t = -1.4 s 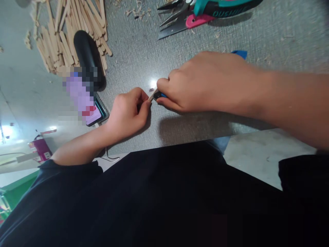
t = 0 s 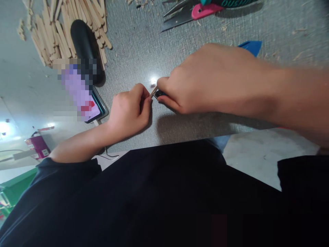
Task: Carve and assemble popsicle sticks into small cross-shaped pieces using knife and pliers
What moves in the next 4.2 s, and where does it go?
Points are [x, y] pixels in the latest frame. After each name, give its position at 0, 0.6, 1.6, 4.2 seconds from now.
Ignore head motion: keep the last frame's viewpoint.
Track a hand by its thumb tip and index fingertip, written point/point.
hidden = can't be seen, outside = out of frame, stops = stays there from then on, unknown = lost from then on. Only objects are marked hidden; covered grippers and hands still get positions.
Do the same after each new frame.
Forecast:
wooden popsicle stick: [153, 93] [154, 87] [160, 96] [168, 98]
blue utility knife: [160, 93] [157, 95] [184, 75] hidden
left hand: [147, 99]/[145, 103] [146, 99]/[144, 103] [148, 103]/[148, 109] [164, 139]/[161, 120]
right hand: [160, 98]/[173, 96] [158, 101]/[161, 96] [162, 92]/[177, 85] unknown

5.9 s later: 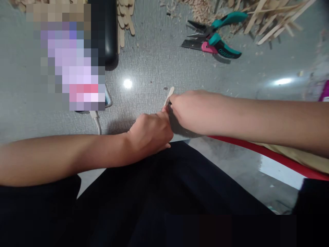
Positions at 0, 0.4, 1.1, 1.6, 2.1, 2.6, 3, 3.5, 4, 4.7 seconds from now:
wooden popsicle stick: [168, 99] [179, 82] [176, 77] [169, 72] [176, 75] [174, 78] [175, 75] [174, 74] [169, 83] [170, 84]
blue utility knife: [170, 104] [192, 96] [187, 95] [223, 97] [197, 108] [194, 115] [193, 113] [192, 111] [193, 123] [202, 120]
left hand: [166, 140]/[161, 118] [177, 99]/[168, 103] [178, 87]/[169, 102] [174, 84]/[174, 94] [179, 84]/[176, 96] [173, 90]/[177, 93] [176, 87]/[174, 94] [176, 86]/[174, 95] [166, 95]/[167, 102] [167, 96]/[167, 103]
right hand: [174, 113]/[175, 117] [186, 96]/[183, 103] [178, 95]/[184, 103] [197, 100]/[205, 112] [175, 84]/[181, 98] [173, 85]/[173, 101] [174, 81]/[171, 95] [173, 79]/[176, 95] [171, 87]/[170, 102] [166, 90]/[174, 104]

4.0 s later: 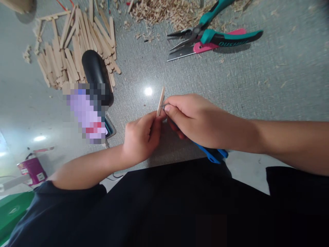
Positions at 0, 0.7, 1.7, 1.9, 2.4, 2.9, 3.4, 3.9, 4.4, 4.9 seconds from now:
blue utility knife: [198, 143] [210, 139] [200, 125] [197, 126] [201, 127] [201, 124] [207, 123] [204, 126] [204, 128] [211, 125]
left hand: [159, 117]/[165, 121] [160, 118]/[165, 123] [164, 109]/[165, 120] [165, 110]/[166, 120] [166, 113]/[166, 123] [165, 112]/[166, 119] [167, 111]/[166, 123] [166, 111]/[168, 120] [170, 115]/[168, 121] [166, 112]/[166, 122]
right hand: [165, 106]/[166, 122] [160, 110]/[170, 124] [154, 108]/[170, 120] [154, 108]/[169, 121] [154, 110]/[172, 123] [158, 111]/[174, 122] [157, 109]/[172, 122] [156, 109]/[171, 121] [158, 114]/[175, 124] [160, 107]/[168, 120]

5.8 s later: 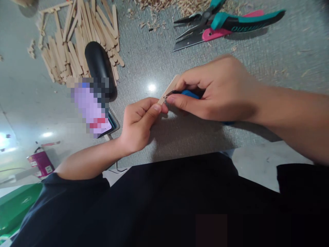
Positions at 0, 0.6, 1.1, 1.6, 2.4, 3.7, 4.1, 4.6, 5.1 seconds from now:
blue utility knife: [190, 94] [212, 114] [208, 112] [204, 114] [203, 113] [196, 119] [199, 115] stops
left hand: [169, 99]/[166, 117] [173, 100]/[166, 117] [166, 98]/[167, 112] [168, 102]/[172, 110] [167, 98]/[169, 112] [166, 103]/[173, 113] [166, 104]/[172, 113] [171, 104]/[171, 112] [171, 106]/[172, 113]
right hand: [165, 98]/[166, 108] [164, 99]/[172, 112] [167, 96]/[178, 109] [163, 99]/[171, 109] [166, 97]/[177, 112] [164, 97]/[170, 112] [153, 97]/[172, 110] [162, 97]/[172, 111] [150, 96]/[170, 107]

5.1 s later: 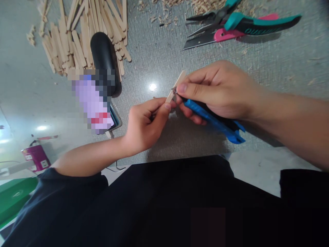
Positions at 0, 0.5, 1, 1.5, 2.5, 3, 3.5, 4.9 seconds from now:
blue utility knife: [209, 117] [203, 117] [201, 116] [203, 118] [201, 113] [198, 120] [198, 120] [201, 120]
left hand: [181, 105]/[178, 112] [179, 103]/[178, 111] [178, 103]/[177, 111] [182, 106]/[177, 116] [178, 102]/[179, 112] [181, 105]/[181, 116] [185, 105]/[177, 115] [185, 103]/[174, 118]
right hand: [159, 93]/[177, 106] [169, 95]/[183, 110] [164, 98]/[181, 110] [165, 102]/[175, 112] [174, 88]/[184, 107] [168, 95]/[177, 113] [170, 96]/[180, 114] [170, 97]/[180, 115]

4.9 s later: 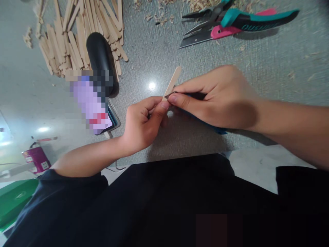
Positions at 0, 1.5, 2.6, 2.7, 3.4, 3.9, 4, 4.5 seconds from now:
wooden popsicle stick: [171, 84] [171, 84] [174, 92] [174, 92] [174, 89] [174, 93] stops
blue utility knife: [198, 119] [201, 114] [209, 129] [209, 129] [214, 123] [211, 131] [212, 131] [216, 133]
left hand: [181, 102]/[171, 117] [174, 99]/[174, 110] [170, 106]/[169, 112] [171, 106]/[169, 112] [174, 102]/[169, 114] [171, 107]/[168, 114] [171, 108]/[168, 114] [173, 106]/[171, 114]
right hand: [167, 96]/[178, 115] [171, 90]/[174, 110] [173, 98]/[185, 116] [174, 96]/[185, 116] [170, 97]/[179, 114] [168, 102]/[180, 118] [169, 101]/[182, 120] [167, 103]/[174, 119]

